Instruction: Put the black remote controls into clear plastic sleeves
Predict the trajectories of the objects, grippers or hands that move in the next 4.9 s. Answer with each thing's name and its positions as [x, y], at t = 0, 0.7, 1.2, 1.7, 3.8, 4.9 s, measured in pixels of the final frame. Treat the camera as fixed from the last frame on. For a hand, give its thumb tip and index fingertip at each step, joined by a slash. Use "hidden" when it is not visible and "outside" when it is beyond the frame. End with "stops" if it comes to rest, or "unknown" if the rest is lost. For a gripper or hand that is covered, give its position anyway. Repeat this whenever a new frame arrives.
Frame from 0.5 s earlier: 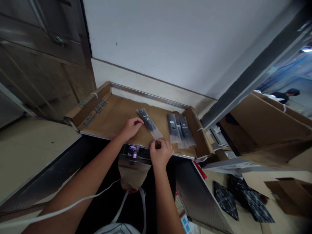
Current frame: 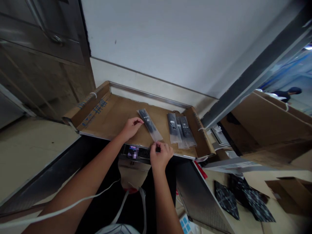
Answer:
black remote in clear sleeve: [149, 124] [149, 123] [151, 124] [167, 125] stops
black remote control: [186, 129] [186, 129] [186, 129] [186, 129] [184, 126] [143, 124]
clear plastic sleeve: [187, 132] [187, 132] [187, 132] [187, 132] [185, 129] [145, 126]
left hand: [142, 123]/[143, 123] [142, 123]/[143, 123] [140, 123]/[143, 122] [141, 123]/[142, 122] [142, 120]/[143, 120] [131, 105]/[135, 112]
right hand: [156, 144]/[156, 143] [156, 135]/[159, 131] [149, 120]/[149, 120] [166, 118]/[169, 119] [183, 129]/[186, 128] [144, 127]/[145, 131]

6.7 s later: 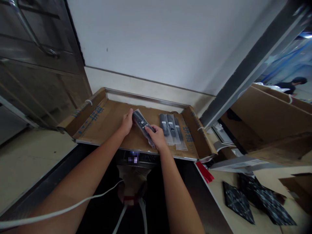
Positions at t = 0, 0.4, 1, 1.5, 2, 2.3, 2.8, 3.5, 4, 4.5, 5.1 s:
black remote control: [143, 124] [144, 122] [152, 122] [153, 124] [151, 124] [151, 125] [151, 124] [153, 124] [151, 124] stops
clear plastic sleeve: [144, 127] [146, 125] [152, 124] [152, 125] [150, 126] [151, 126] [151, 125] [152, 125] [150, 124] stops
left hand: [132, 109]/[134, 118] [136, 105]/[136, 115] [155, 101]/[151, 109] [159, 103]/[148, 108] [162, 102]/[151, 107] [161, 103]/[151, 107] [162, 102]/[151, 105] [159, 104]/[153, 102] [145, 107]/[152, 106] [144, 105]/[152, 105] [157, 102]/[147, 105]

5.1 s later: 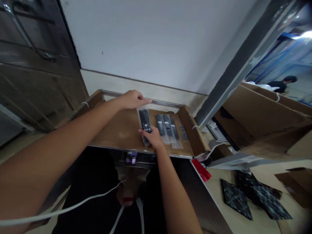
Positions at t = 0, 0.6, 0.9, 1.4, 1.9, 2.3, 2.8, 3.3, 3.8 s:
clear plastic sleeve: [145, 124] [145, 115] [138, 93] [118, 109] [128, 147] [132, 142] [138, 143] [138, 149] [153, 150]
left hand: [151, 102]/[142, 105] [154, 93]/[146, 95] [143, 63]/[136, 66] [131, 80]/[121, 83] [133, 118]/[131, 113] [132, 117]/[131, 119] [141, 120]/[142, 121] [145, 123]/[146, 125] [154, 123]/[156, 125]
right hand: [140, 131]/[145, 133] [139, 131]/[143, 128] [140, 129]/[144, 126] [145, 126]/[146, 121] [131, 137]/[131, 140] [136, 137]/[136, 139] [150, 130]/[150, 127] [150, 132]/[150, 131] [161, 133]/[161, 133]

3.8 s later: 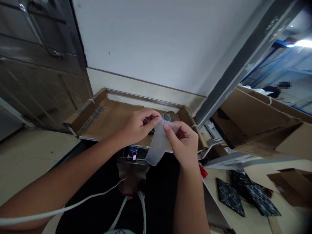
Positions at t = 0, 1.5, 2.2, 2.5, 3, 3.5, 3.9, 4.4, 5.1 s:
black remote control: [152, 130] [152, 130] [152, 130] [152, 130] [152, 130] [148, 120] [147, 114] [138, 108] [114, 108]
clear plastic sleeve: [159, 142] [154, 151] [156, 156] [133, 124] [111, 104] stops
left hand: [161, 118]/[162, 120] [159, 145]/[158, 152] [157, 186]/[155, 184] [131, 141]/[129, 142] [107, 134]/[106, 129] [112, 126]/[112, 123] [115, 120]/[114, 118] [140, 112]/[137, 112] [117, 111]/[111, 109]
right hand: [166, 128]/[166, 128] [174, 127]/[172, 131] [175, 135]/[173, 139] [164, 128]/[163, 129] [162, 142]/[161, 142] [147, 127]/[150, 124] [149, 118]/[146, 121] [140, 123]/[141, 118] [142, 122]/[142, 122]

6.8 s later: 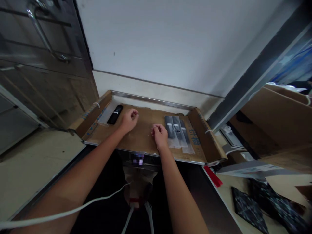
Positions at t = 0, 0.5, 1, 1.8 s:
left hand: [135, 115]/[136, 112] [112, 114]/[112, 114] [126, 115]/[122, 110] [157, 117]/[157, 114]

